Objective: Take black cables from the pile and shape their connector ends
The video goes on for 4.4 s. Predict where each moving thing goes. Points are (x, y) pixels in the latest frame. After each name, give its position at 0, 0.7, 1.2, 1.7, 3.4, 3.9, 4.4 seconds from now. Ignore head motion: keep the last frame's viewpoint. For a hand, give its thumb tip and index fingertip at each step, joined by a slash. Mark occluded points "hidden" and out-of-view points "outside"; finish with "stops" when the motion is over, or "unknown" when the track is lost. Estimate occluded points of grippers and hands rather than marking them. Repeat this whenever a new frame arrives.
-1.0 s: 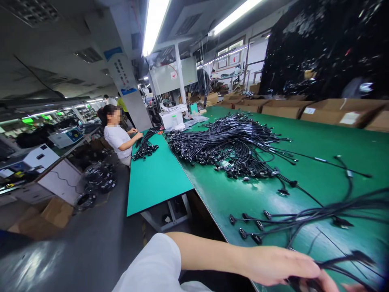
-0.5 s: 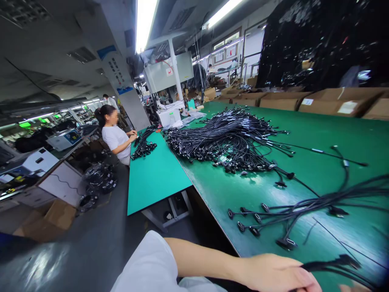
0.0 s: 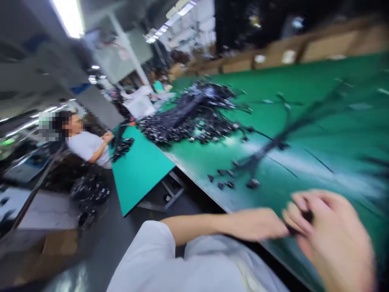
black cable with connectors: (298, 223) (318, 233) (296, 231) (292, 254) (266, 224) (283, 204) (313, 207)
left hand: (291, 236)/(278, 239) (322, 228)/(329, 251) (319, 235)/(293, 238) (301, 260)/(279, 261) (277, 222)/(291, 227) (286, 214)/(302, 214) (295, 202)/(293, 218)
right hand: (293, 192)/(301, 205) (332, 194)/(328, 193) (308, 237)/(296, 218) (288, 261)/(300, 263) unknown

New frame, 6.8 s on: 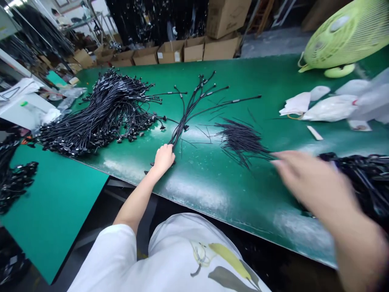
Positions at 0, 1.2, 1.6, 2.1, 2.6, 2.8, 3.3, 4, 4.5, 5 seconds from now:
black cable with connectors: hidden (174, 148) (195, 164) (197, 172) (189, 166) (191, 173) (202, 181) (185, 175) (185, 171) (205, 176)
left hand: (173, 154)/(174, 148) (169, 168)/(168, 169) (167, 180)/(174, 185) (195, 182)/(200, 181) (182, 170)/(187, 183) (186, 183)/(188, 185) (204, 194)/(205, 198) (187, 169)/(189, 175) (186, 162)/(188, 169) (204, 174)/(208, 184)
right hand: (254, 164)/(247, 161) (225, 186)/(229, 191) (219, 155)/(222, 153) (204, 190)/(203, 195) (199, 164)/(199, 173) (192, 165)/(189, 167) (200, 165)/(199, 164) (193, 177)/(196, 167) (194, 181)/(192, 185) (209, 160)/(206, 155)

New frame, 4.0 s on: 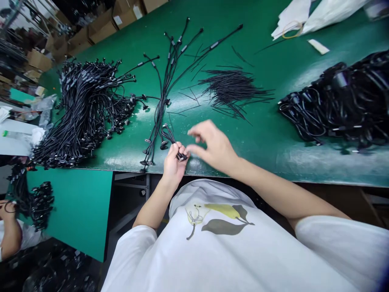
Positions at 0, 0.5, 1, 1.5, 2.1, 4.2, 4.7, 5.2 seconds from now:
black cable with connectors: (176, 148) (175, 145) (194, 143) (204, 151) (199, 164) (188, 162) (180, 139) (187, 152)
left hand: (178, 142)/(181, 147) (174, 136)/(178, 142) (192, 141)/(199, 150) (202, 154)/(204, 162) (197, 162)/(195, 172) (193, 154)/(196, 153) (171, 134)/(185, 136) (181, 138)/(192, 146)
right hand: (183, 148)/(183, 137) (187, 152)/(186, 156) (192, 125)/(190, 121) (202, 124)/(201, 128) (205, 162)/(204, 160) unknown

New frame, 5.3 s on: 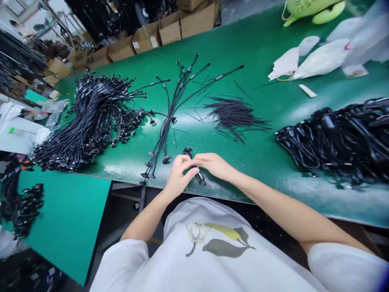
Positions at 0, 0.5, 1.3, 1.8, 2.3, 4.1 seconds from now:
black cable with connectors: (194, 166) (196, 159) (373, 135) hidden hidden hidden
black cable with connectors: (181, 104) (181, 104) (181, 104) (181, 104) (181, 104) (137, 140)
left hand: (197, 166)/(196, 159) (200, 163)/(203, 156) (206, 169)/(207, 158) (168, 160)/(166, 153) (163, 145)/(164, 143) (109, 180)/(126, 181)
right hand: (193, 163)/(198, 170) (197, 162)/(205, 170) (357, 151)/(353, 148) unknown

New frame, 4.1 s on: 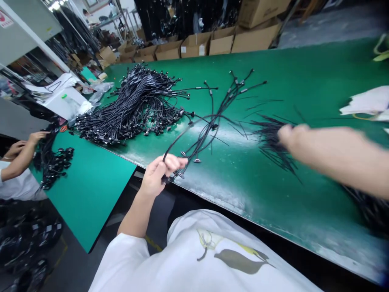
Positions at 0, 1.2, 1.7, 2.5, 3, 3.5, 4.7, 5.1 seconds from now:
black cable with connectors: (182, 134) (212, 155) (226, 159) (232, 186) (220, 188) (231, 204) (242, 179) (242, 182)
left hand: (167, 162)/(176, 168) (208, 155)/(213, 160) (233, 163)/(236, 180) (260, 186)/(257, 198) (252, 180)/(240, 189) (250, 203)/(240, 210) (263, 181)/(260, 180) (259, 190)/(255, 186)
right hand: (271, 153)/(274, 163) (275, 199)/(275, 206) (251, 155)/(245, 165) (258, 148)/(253, 155) (255, 179)/(241, 175) (246, 206)/(248, 206) (259, 189)/(251, 187) (256, 198)/(246, 192)

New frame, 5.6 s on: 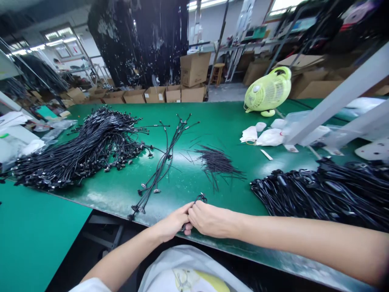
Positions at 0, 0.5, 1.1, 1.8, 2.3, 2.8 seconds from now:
black cable with connectors: (193, 209) (191, 196) (188, 202) (277, 184) hidden hidden
left hand: (197, 221)/(201, 214) (185, 195)/(195, 204) (192, 209)/(199, 209) (165, 193)/(163, 184) (155, 192)/(155, 183) (155, 189)/(156, 183)
right hand: (195, 218)/(197, 217) (194, 190)/(196, 200) (187, 206)/(192, 212) (281, 192)/(280, 186) unknown

